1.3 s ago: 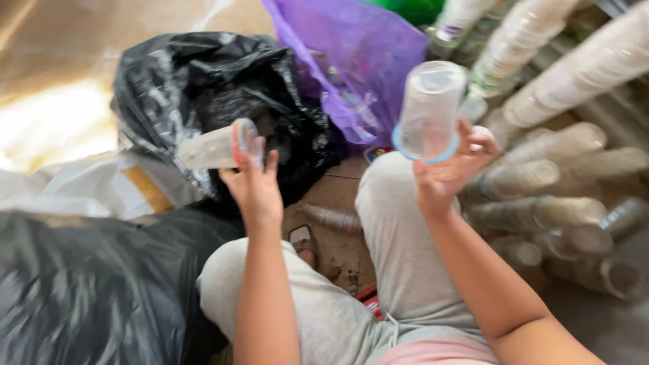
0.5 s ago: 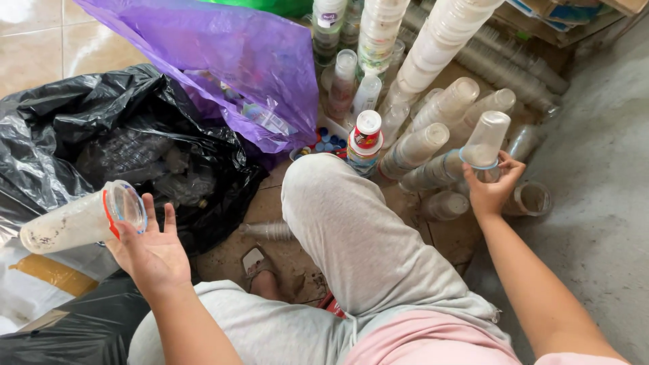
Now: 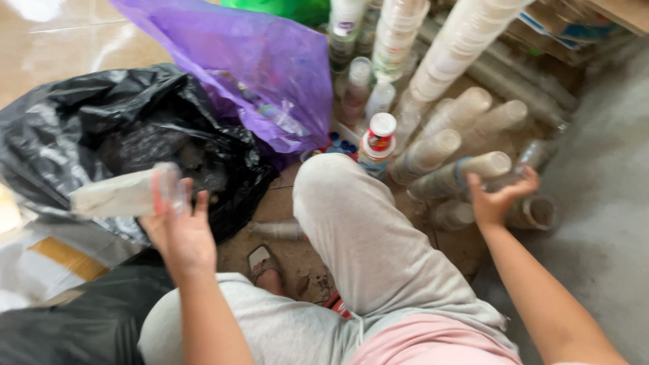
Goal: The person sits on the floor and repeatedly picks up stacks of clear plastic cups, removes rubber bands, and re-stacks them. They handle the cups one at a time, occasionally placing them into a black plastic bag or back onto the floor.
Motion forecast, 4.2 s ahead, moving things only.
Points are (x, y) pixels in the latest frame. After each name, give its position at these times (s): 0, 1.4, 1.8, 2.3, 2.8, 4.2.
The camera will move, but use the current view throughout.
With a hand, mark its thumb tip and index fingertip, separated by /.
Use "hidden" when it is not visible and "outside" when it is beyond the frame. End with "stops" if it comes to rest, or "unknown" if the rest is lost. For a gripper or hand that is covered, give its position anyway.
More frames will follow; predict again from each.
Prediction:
clear cup with red rim: (142, 193) (227, 197) (236, 193) (240, 194) (241, 210) (127, 206)
dirt-speckled clear cup: (112, 197) (145, 239) (133, 246) (156, 232) (157, 255) (429, 157)
left hand: (165, 199)/(152, 189) (265, 219)/(158, 181) (273, 217)/(210, 174) (224, 230)/(167, 169) (203, 206)/(203, 199) (92, 226)/(109, 212)
right hand: (469, 173)/(528, 166) (258, 210)/(252, 164) (263, 214)/(261, 165) (273, 194)/(262, 168) (278, 200)/(261, 178) (427, 152)/(471, 143)

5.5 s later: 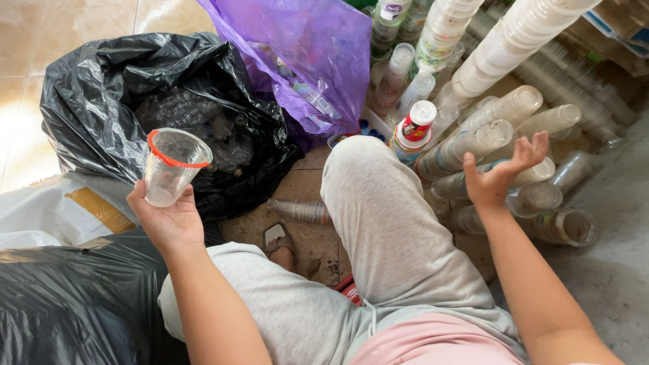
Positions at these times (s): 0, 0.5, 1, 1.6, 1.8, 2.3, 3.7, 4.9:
clear cup with red rim: (173, 167) (173, 165) (175, 166) (173, 168) (175, 168) (175, 170) (268, 237) hidden
left hand: (138, 183)/(151, 169) (136, 180)/(149, 170) (134, 174)/(146, 171) (138, 177)/(153, 170) (140, 178)/(155, 171) (140, 179)/(155, 171) (246, 200)/(240, 160) (240, 182)/(242, 166)
right hand: (469, 153)/(523, 137) (464, 151)/(496, 129) (463, 157)/(486, 137) (469, 158)/(484, 141) (471, 159)/(483, 142) (470, 162)/(478, 146) (267, 219)/(262, 226) (493, 165)/(523, 143)

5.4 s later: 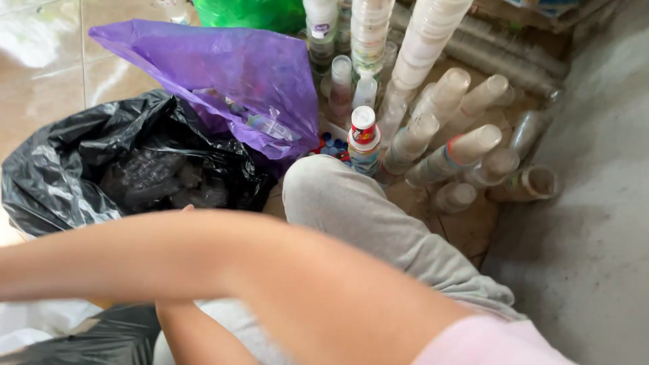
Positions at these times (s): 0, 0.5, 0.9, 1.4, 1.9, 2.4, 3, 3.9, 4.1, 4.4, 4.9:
short stack of clear cups: (291, 229) (291, 229) (291, 229) (291, 229) (281, 225) (205, 190) (204, 181) (158, 224) stops
left hand: (235, 189)/(236, 172) (186, 208)/(180, 192) (107, 254)/(106, 239) (127, 201)/(125, 192) (111, 215)/(117, 212) (112, 207)/(116, 197) (185, 161)/(220, 149) (142, 198)/(163, 190) (143, 197)/(164, 187) (141, 194)/(169, 191) (144, 194)/(177, 197)

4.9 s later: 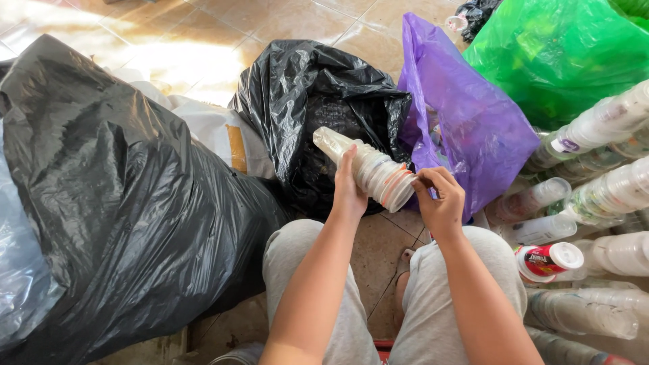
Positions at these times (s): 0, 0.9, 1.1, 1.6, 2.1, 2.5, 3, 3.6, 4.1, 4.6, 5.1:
short stack of clear cups: (365, 169) (373, 146) (371, 140) (447, 166) (455, 162) (459, 163) (466, 163) (465, 163) (443, 159) (446, 164) (443, 176)
left hand: (357, 139)/(350, 153) (409, 178)/(342, 138) (413, 180)/(343, 133) (411, 221)/(422, 160) (412, 221)/(429, 160) (414, 220)/(429, 162) (419, 218)/(433, 163) (424, 220)/(435, 164) (429, 219)/(421, 153) (428, 221)/(427, 175) (433, 226)/(428, 179)
right hand: (410, 177)/(415, 179) (421, 176)/(427, 173) (415, 185)/(415, 177) (436, 169)/(451, 146) (443, 166)/(464, 148) (452, 163)/(468, 147) (463, 165)/(471, 142) (469, 163)/(468, 140) (433, 165)/(446, 137) (437, 165)/(446, 154) (441, 168)/(440, 156)

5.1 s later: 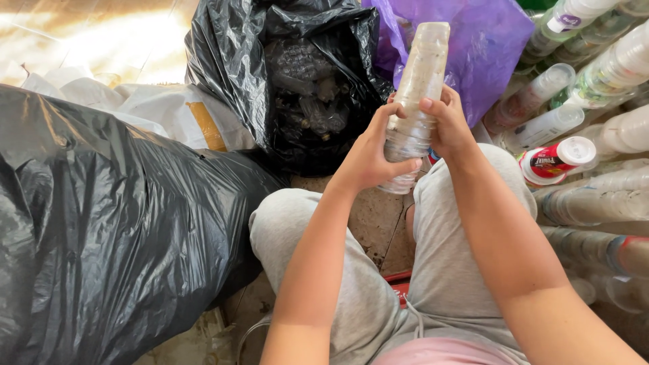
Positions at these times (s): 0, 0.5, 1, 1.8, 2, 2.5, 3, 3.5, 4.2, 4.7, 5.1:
short stack of clear cups: (416, 108) (413, 116) (398, 110) (412, 143) (399, 137) (400, 157) (360, 153) (354, 149) (365, 151) stops
cloudy clear plastic cup: hidden hidden hidden hidden hidden hidden (482, 81) outside outside (644, 250) (628, 248)
left hand: (420, 168)/(404, 117) (421, 171)/(407, 124) (401, 164)/(399, 113) (410, 190)/(415, 144) (392, 187)/(405, 149) (395, 198)/(406, 157) (349, 188)/(353, 140) (349, 181)/(344, 138) (363, 183)/(358, 141) (381, 190)/(366, 148) (361, 185)/(357, 144)
right hand: (413, 100)/(411, 87) (420, 105)/(413, 96) (402, 123)/(442, 50) (441, 72)/(433, 74) (428, 84)/(429, 97) (433, 88)/(437, 105) (527, 62)/(518, 64) outside outside (607, 234)/outside (592, 234)/(628, 240)

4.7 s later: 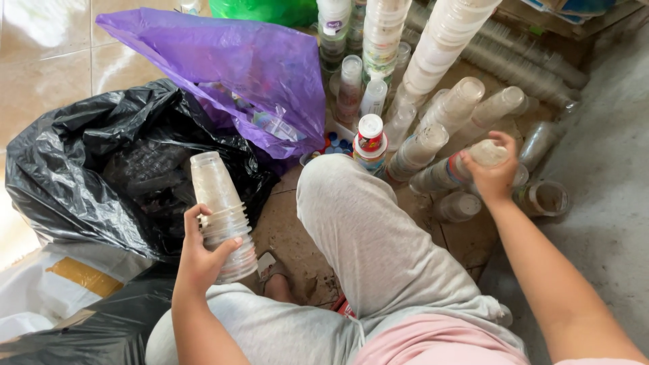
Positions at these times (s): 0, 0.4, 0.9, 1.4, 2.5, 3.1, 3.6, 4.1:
short stack of clear cups: (223, 217) (231, 215) (223, 210) (208, 208) (238, 173) (243, 181) (235, 184) (238, 184)
clear plastic cup: hidden hidden hidden hidden hidden (329, 80) (458, 131) (432, 135)
left hand: (253, 242)/(220, 213) (241, 243)/(216, 210) (240, 239)/(211, 209) (232, 238)/(198, 209) (262, 211)/(199, 176) (266, 214)/(213, 170) (256, 214)/(205, 171) (259, 212)/(210, 172)
right hand: (462, 155)/(496, 134) (455, 159)/(479, 149) (463, 146)/(499, 134) (597, 137)/(578, 98) (240, 160)/(235, 138) (326, 94)/(350, 70) (442, 140)/(508, 111) (417, 151)/(451, 121)

